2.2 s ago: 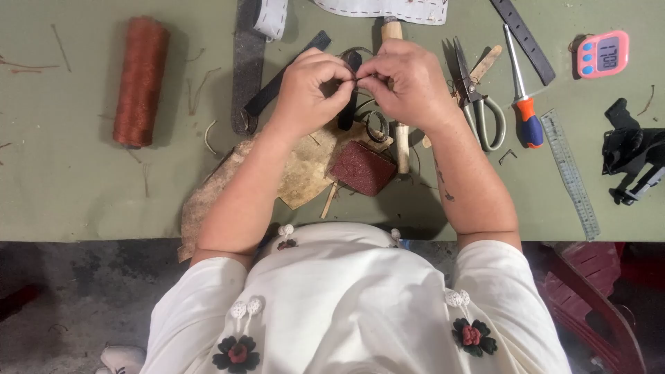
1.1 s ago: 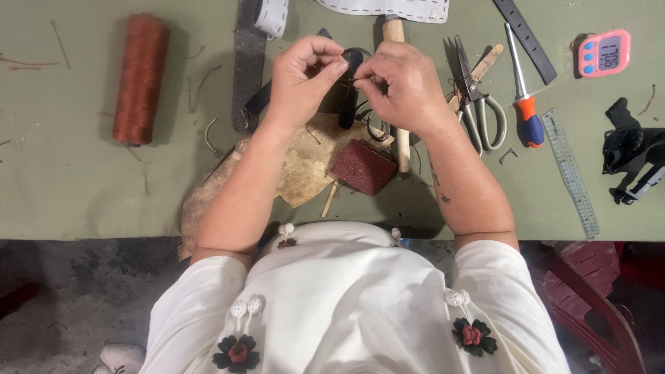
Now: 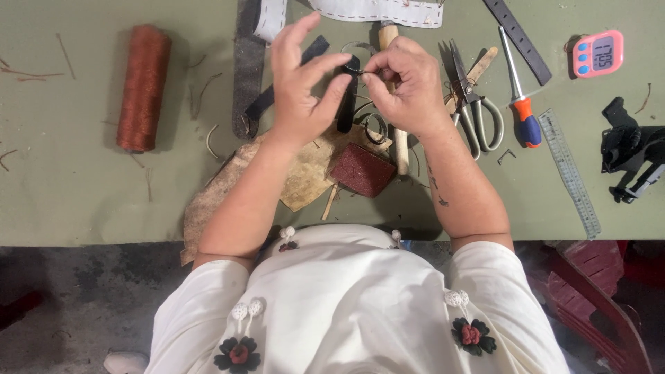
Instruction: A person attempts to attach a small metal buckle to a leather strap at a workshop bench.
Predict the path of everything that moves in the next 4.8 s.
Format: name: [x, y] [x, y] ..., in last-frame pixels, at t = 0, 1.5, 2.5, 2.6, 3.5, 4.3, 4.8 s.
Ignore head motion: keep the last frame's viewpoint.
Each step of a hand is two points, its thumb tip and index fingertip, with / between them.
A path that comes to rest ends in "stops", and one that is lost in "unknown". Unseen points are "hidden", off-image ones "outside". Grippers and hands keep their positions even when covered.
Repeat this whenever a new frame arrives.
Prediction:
small black leather loop with stitching thread: [351, 71] [353, 79] [350, 77] [356, 79] [347, 61] stops
left hand: [350, 74]/[350, 58] [352, 79]/[347, 81] [346, 76]/[345, 78] [347, 78]/[345, 85] [332, 65]/[335, 64] [329, 65]/[333, 65] [327, 65]/[329, 64]
right hand: [367, 73]/[369, 75] [356, 87]/[358, 77] [357, 74]/[358, 71] [361, 63]/[359, 61] [374, 16]/[370, 11] [332, 78]/[327, 52] [333, 79]/[336, 87]

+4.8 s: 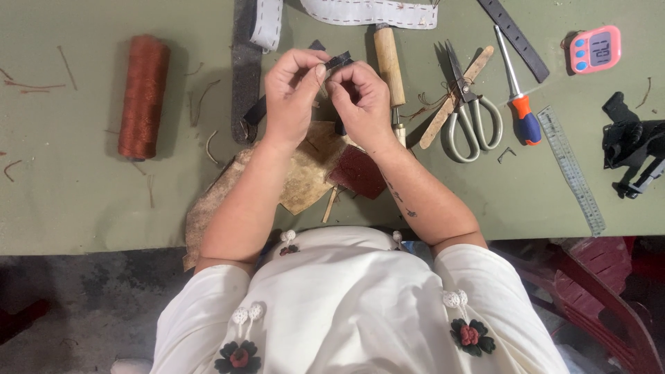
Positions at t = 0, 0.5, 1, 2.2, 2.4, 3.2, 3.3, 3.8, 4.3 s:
small black leather loop with stitching thread: [338, 62] [336, 62] [333, 59] [330, 57] [322, 54] [325, 55] [324, 54] [324, 54] [341, 69]
left hand: [323, 69]/[325, 68] [321, 68]/[320, 71] [321, 63]/[319, 68] [317, 64]/[314, 67] [308, 59]/[303, 63] [313, 61]/[309, 66] [313, 62]/[309, 67] [315, 59]/[312, 65] [335, 73]/[335, 77]
right hand: [330, 82]/[333, 90] [332, 93]/[339, 99] [357, 102]/[354, 108] [330, 118]/[341, 119] [336, 135]/[343, 144] [371, 103]/[369, 78] [335, 88]/[330, 62] [327, 91]/[327, 94] [340, 95]/[345, 93]

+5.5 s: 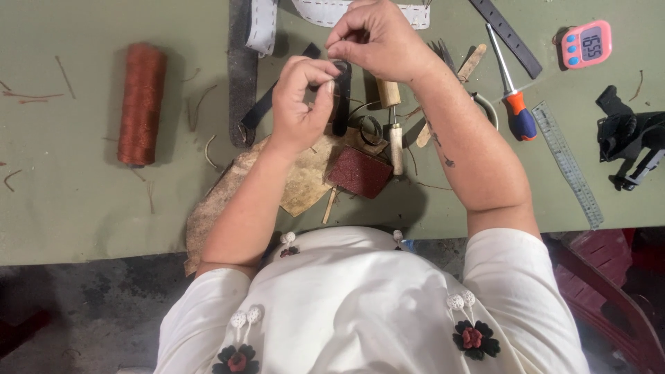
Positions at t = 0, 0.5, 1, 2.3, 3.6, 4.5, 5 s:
small black leather loop with stitching thread: [337, 71] [314, 59] [314, 58] [334, 74] [318, 66] stops
left hand: [328, 82]/[331, 84] [303, 66]/[298, 74] [306, 66]/[301, 73] [324, 77]/[327, 83] [307, 71]/[308, 73] stops
right hand: [326, 50]/[329, 50] [374, 41]/[372, 45] [319, 68]/[318, 60] [359, 96]/[365, 96] [364, 29]/[360, 21] [318, 91]/[320, 95] [325, 104]/[321, 95]

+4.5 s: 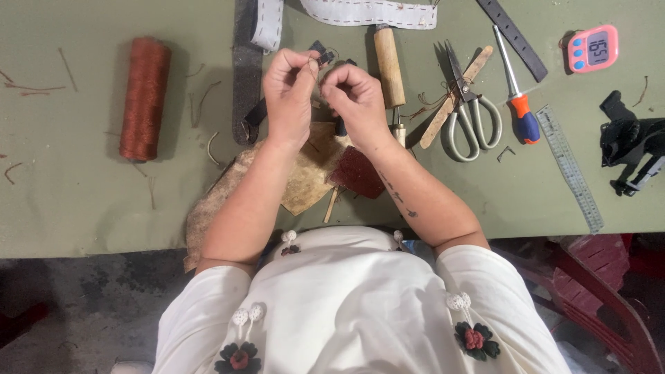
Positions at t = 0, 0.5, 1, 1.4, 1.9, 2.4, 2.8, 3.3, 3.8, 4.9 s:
small black leather loop with stitching thread: [326, 58] [325, 58] [327, 61] [352, 79] [346, 87] [340, 70] [327, 60] stops
left hand: [314, 65]/[310, 70] [315, 65]/[311, 70] [317, 68]/[318, 70] [339, 86]/[339, 91] [350, 91]/[347, 93] [327, 75]/[328, 76] [314, 64]/[311, 68] [315, 66]/[311, 72] [313, 68]/[311, 71] [316, 69]/[323, 61]
right hand: [324, 88]/[327, 92] [331, 101]/[328, 92] [346, 118]/[345, 112] [358, 77]/[369, 80] [341, 41]/[343, 39] [337, 68]/[338, 68] [354, 72]/[355, 71] [322, 79]/[325, 81] [331, 84]/[338, 87] [335, 81]/[334, 76]

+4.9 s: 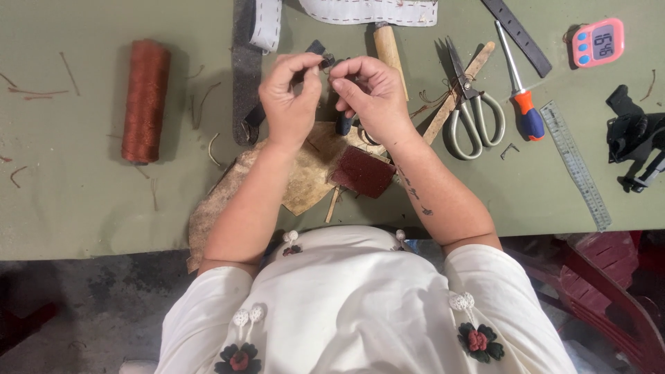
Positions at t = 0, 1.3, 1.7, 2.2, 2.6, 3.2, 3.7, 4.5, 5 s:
small black leather loop with stitching thread: [326, 62] [321, 70] [325, 58] [319, 49] [321, 46] [319, 51] [317, 49] [326, 57] [322, 55]
left hand: [314, 69]/[321, 61] [336, 69]/[297, 37] [316, 66]/[293, 35] [312, 64]/[316, 53] [322, 66]/[320, 55] [316, 63]/[312, 54] [314, 62]/[310, 53] [321, 66]/[320, 60] [319, 64]/[315, 56]
right hand: [333, 81]/[332, 75] [327, 71]/[331, 79] [340, 72]/[338, 77] [333, 72]/[329, 72] [337, 66]/[333, 66] [329, 71]/[335, 64] [321, 87]/[319, 89] [339, 10]/[364, 35] [320, 89]/[322, 71]

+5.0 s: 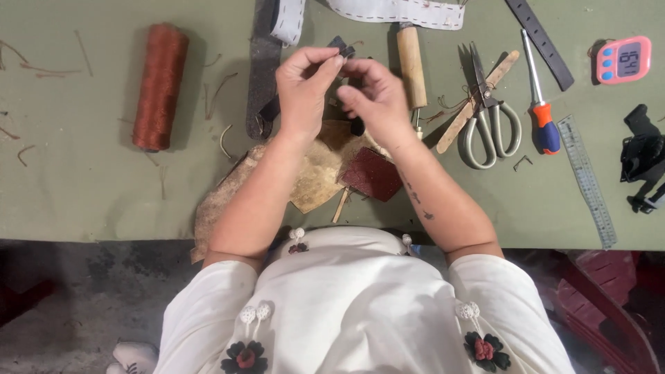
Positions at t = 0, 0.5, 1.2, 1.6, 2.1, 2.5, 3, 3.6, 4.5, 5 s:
small black leather loop with stitching thread: [346, 52] [347, 52] [350, 58] [346, 59] [346, 56] [345, 55] [341, 56] [345, 60] [361, 71] [360, 76]
left hand: [341, 61]/[339, 53] [341, 59]/[340, 52] [344, 64]/[343, 59] [340, 61]/[337, 55] [335, 59]/[332, 55] [340, 61]/[336, 55] [336, 59]/[336, 54] [341, 63]/[342, 59] [355, 76]/[354, 71] [358, 78]/[357, 74]
right hand: [341, 87]/[343, 69] [362, 89]/[366, 96] [385, 41]/[409, 61] unknown

